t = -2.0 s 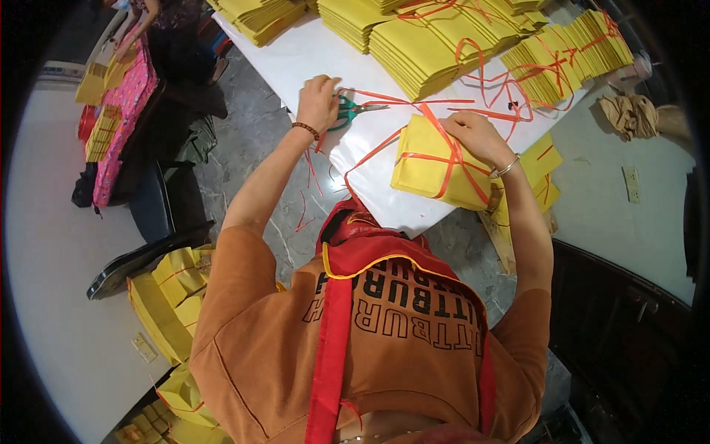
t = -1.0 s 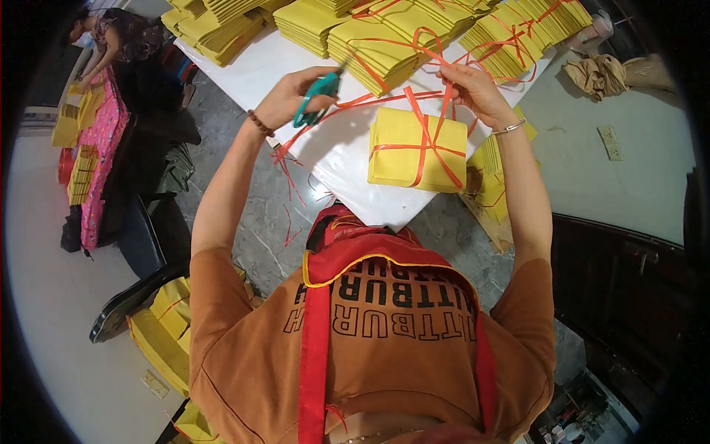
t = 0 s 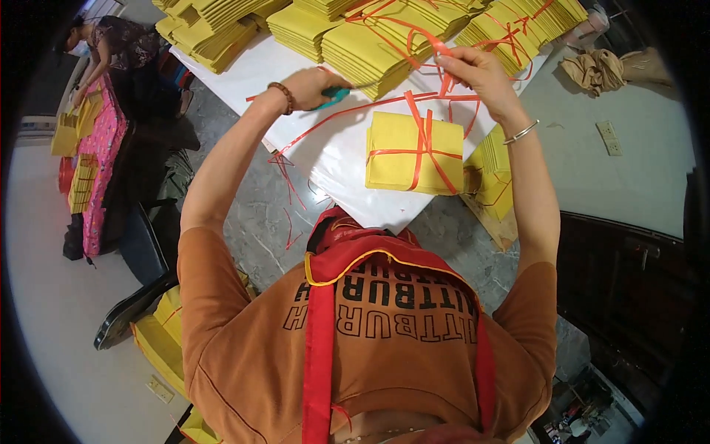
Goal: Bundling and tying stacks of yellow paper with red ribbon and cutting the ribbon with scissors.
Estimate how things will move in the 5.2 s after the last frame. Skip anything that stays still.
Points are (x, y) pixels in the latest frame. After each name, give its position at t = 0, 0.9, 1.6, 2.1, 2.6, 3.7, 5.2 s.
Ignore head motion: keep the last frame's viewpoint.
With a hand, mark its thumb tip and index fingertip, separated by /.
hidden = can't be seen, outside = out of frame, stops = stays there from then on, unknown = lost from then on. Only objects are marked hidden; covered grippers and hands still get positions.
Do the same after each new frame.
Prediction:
teal-handled scissors: (337, 94) (341, 119) stops
ribbon-tied yellow paper bundle: (415, 153) (415, 153) (415, 153) (415, 153) (418, 161) (411, 155) (432, 151)
short red ribbon piece: (433, 44) (313, 107) (325, 57) (269, 78) (281, 83) stops
left hand: (334, 96)/(350, 85) (320, 90)/(319, 73) (304, 80)/(304, 68) (307, 82)/(311, 66) (369, 104)/(396, 121) (378, 200)/(383, 185) (378, 116)/(395, 110)
right hand: (442, 59)/(437, 64) (306, 126)/(298, 127) (365, 203)/(356, 199) (445, 210)/(440, 204) (483, 173)/(454, 156) (411, 200)/(420, 167) (490, 187)/(459, 158)

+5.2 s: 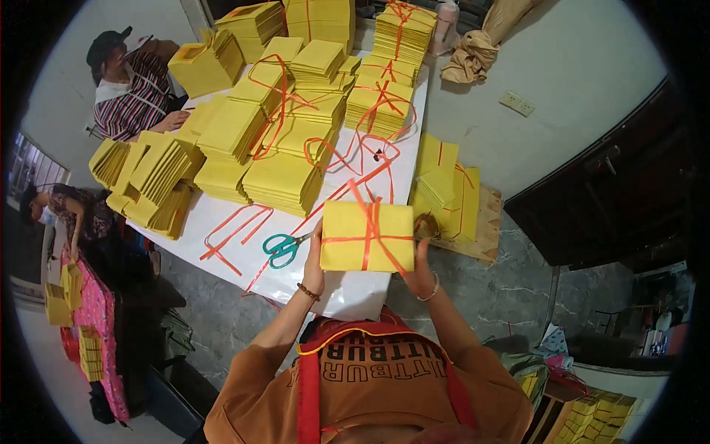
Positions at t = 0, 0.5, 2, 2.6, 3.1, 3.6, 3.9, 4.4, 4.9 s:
ribbon-tied yellow paper bundle: (367, 236) (415, 90) (388, 52) stops
long red ribbon: (277, 105) (277, 105) (284, 104) (411, 220) (408, 161) (363, 178) (358, 178) (356, 182) (363, 175)
left hand: (311, 234)/(323, 220) (342, 228)/(342, 213) (290, 137)/(285, 123) (380, 287)/(386, 283) (388, 236)/(390, 221) (385, 216)/(381, 202) (353, 219)/(354, 203) (210, 140)/(203, 157) (219, 137)/(222, 146)
right hand: (428, 236)/(393, 227) (471, 109)/(447, 98) (408, 199)/(405, 192) (439, 147)/(430, 132) (417, 72)/(410, 68) (358, 143)/(355, 143) (365, 150)/(365, 151) (362, 163)/(359, 154) (267, 155)/(270, 137)

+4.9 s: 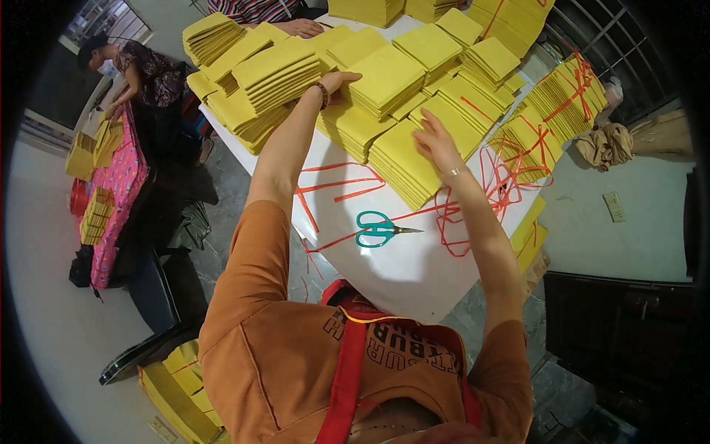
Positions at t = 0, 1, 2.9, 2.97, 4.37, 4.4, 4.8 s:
stack of yellow paper: (385, 81) (476, 211) (431, 294) (431, 290) (421, 290) stops
stack of yellow paper: (277, 73) (277, 73) (277, 73) (277, 73) (277, 69) (277, 68) (274, 90)
left hand: (360, 74)/(355, 84) (420, 260)/(417, 166) (415, 273)/(408, 247) (416, 269)/(408, 245) (275, 68)/(289, 82) (276, 70)/(288, 86) (259, 108)/(250, 98)
right hand: (417, 131)/(423, 112) (464, 240)/(477, 214) (443, 281)/(443, 268) (445, 274)/(441, 267) (485, 263)/(484, 252) (486, 263)/(487, 250) (451, 223)/(456, 194)

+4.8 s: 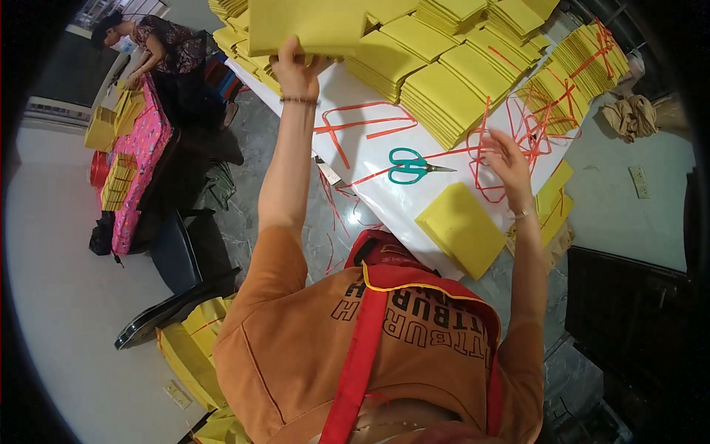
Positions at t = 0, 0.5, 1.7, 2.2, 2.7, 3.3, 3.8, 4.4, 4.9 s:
stack of yellow paper: (307, 27) (361, 130) (366, 125) (378, 108) (356, 102) (365, 118) (360, 121) (365, 120) (363, 111)
left hand: (292, 42)/(282, 37) (349, 159)/(339, 115) (366, 161)/(362, 138) (342, 143)/(317, 101) (352, 122)/(313, 91) (359, 133)/(354, 87) (334, 151)/(318, 87) (369, 154)/(339, 105) (344, 126)/(351, 80)
right hand: (486, 155)/(489, 129) (385, 160)/(397, 98) (373, 153)/(387, 101) (392, 114)/(386, 103) (384, 110)/(350, 106) (385, 136)/(402, 90) (372, 136)/(377, 91) (378, 158)/(394, 94) (395, 152)/(415, 83)

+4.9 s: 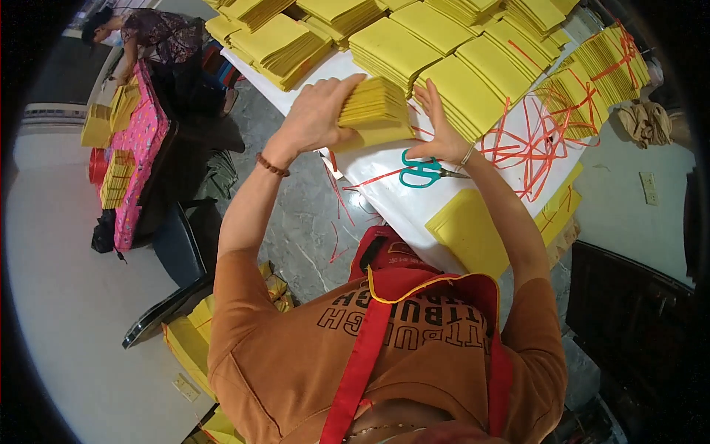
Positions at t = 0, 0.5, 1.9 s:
stack of yellow paper: (373, 112) (366, 127) (549, 203)
left hand: (351, 127)/(359, 77) (342, 143)/(322, 80) (542, 194)/(548, 150)
right hand: (407, 156)/(430, 79) (391, 146)/(404, 90) (558, 209)/(546, 173)

